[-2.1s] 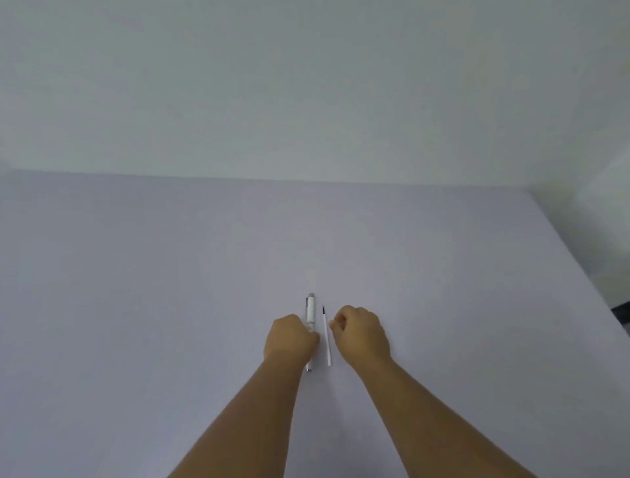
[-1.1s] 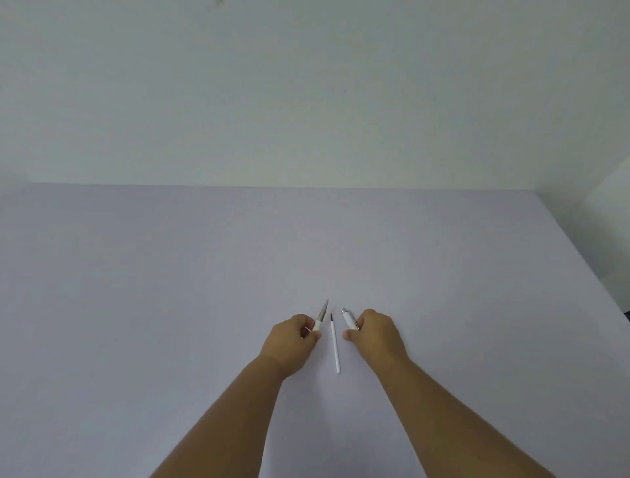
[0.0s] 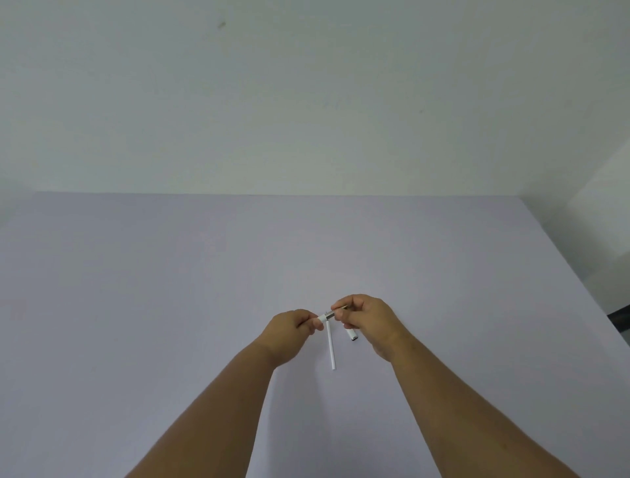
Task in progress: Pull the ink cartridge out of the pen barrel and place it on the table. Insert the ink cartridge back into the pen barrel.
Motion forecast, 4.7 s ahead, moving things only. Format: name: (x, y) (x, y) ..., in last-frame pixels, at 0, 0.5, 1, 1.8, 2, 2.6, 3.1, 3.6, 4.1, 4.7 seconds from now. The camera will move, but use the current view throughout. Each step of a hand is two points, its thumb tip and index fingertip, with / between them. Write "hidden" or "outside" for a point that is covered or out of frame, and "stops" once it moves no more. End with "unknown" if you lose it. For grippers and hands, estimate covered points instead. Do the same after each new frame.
white pen barrel: (314, 322) (312, 323) (314, 320) (314, 319) (315, 319) (317, 317) (317, 328) (321, 332) (329, 328) (322, 332)
silver pen tip section: (337, 311) (336, 319) (338, 315) (339, 314) (336, 315) (348, 296) (366, 331) (357, 335) (362, 336) (362, 336)
translucent ink cartridge with dark band: hidden hidden hidden hidden hidden (335, 310) (332, 313) (336, 318) (344, 317) (376, 340)
left hand: (315, 317)/(322, 327) (319, 317)/(317, 325) (319, 315)/(318, 321) (318, 313)/(318, 318) (318, 312)/(318, 318) (323, 315)/(331, 307) (319, 327)/(327, 323) (322, 330)/(330, 325) (332, 328)/(337, 322) (325, 333)/(326, 333)
right hand: (336, 315)/(332, 312) (333, 310)/(335, 322) (329, 318)/(332, 317) (331, 315)/(333, 312) (335, 314)/(334, 313) (342, 300)/(341, 294) (365, 336)/(368, 337) (355, 336)/(360, 339) (345, 321)/(344, 322) (375, 327)/(380, 340)

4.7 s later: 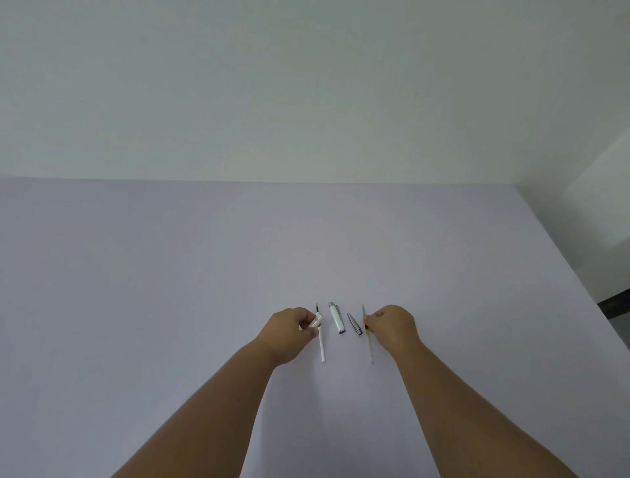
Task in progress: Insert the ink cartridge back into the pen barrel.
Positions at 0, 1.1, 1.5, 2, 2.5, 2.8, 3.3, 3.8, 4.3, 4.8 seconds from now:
white pen barrel: (312, 324) (297, 328) (305, 328) (314, 320) (306, 323) (312, 321) (315, 318) (315, 316) (317, 311) (319, 311)
silver pen tip section: (354, 324) (354, 324) (354, 324) (354, 324) (349, 319) (353, 282) (333, 299) stops
white ink cartridge with black tip: (321, 335) (324, 302) (334, 303) (326, 309) (318, 307) (325, 307) hidden hidden hidden hidden
translucent ink cartridge with dark band: (367, 334) hidden hidden hidden hidden (376, 368) stops
left hand: (315, 325)/(316, 325) (298, 330)/(297, 326) (308, 331)/(308, 327) (318, 323)/(317, 322) (309, 327)/(315, 311) (313, 326)/(322, 310) (318, 322)/(320, 311) (316, 318)/(319, 314) (318, 315)/(320, 309) (321, 316)/(322, 309)
right hand: (366, 319)/(372, 332) (325, 305)/(323, 313) (335, 306)/(329, 310) (332, 295)/(333, 306) (359, 320)/(357, 315) (354, 282)/(353, 279) (331, 301)/(327, 294) (323, 294)/(329, 300) (325, 283)/(329, 296) (325, 285)/(335, 300)

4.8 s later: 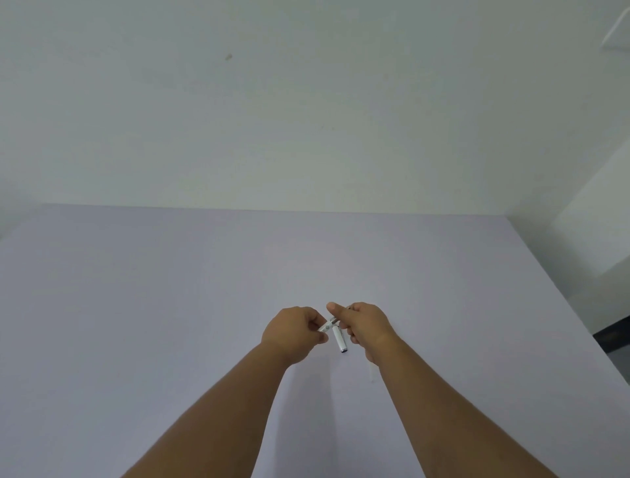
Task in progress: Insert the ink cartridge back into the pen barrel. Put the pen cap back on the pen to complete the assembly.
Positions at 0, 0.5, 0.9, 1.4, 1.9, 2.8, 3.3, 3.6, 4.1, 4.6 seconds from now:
white pen barrel: (323, 328) (322, 327) (324, 326) (326, 326) (326, 324) (305, 347) (314, 348) (316, 355) (315, 361) (322, 364)
white pen cap: (340, 338) (340, 338) (340, 338) (340, 338) (340, 338) (335, 317) (327, 305) (329, 313) (320, 321) (321, 326)
silver pen tip section: (335, 319) (337, 315) (339, 315) (340, 317) (338, 313) (314, 313) hidden hidden hidden hidden
translucent ink cartridge with dark band: (372, 373) (372, 373) (372, 373) (372, 373) (372, 373) hidden hidden hidden (361, 321) (341, 341)
left hand: (325, 333)/(325, 327) (324, 333)/(323, 327) (325, 331)/(324, 326) (327, 331)/(325, 326) (326, 328)/(327, 325) (315, 341)/(308, 336) (324, 339)/(317, 335) (326, 346)/(321, 342) (323, 351)/(318, 348) (328, 350)/(317, 345)
right hand: (329, 304)/(337, 319) (331, 308)/(331, 315) (330, 302)/(336, 318) (333, 306)/(334, 316) (335, 302)/(337, 310) (335, 305)/(337, 315) (327, 301)/(324, 308) (329, 310)/(323, 318) (369, 332)/(369, 334) (345, 346)/(344, 348)

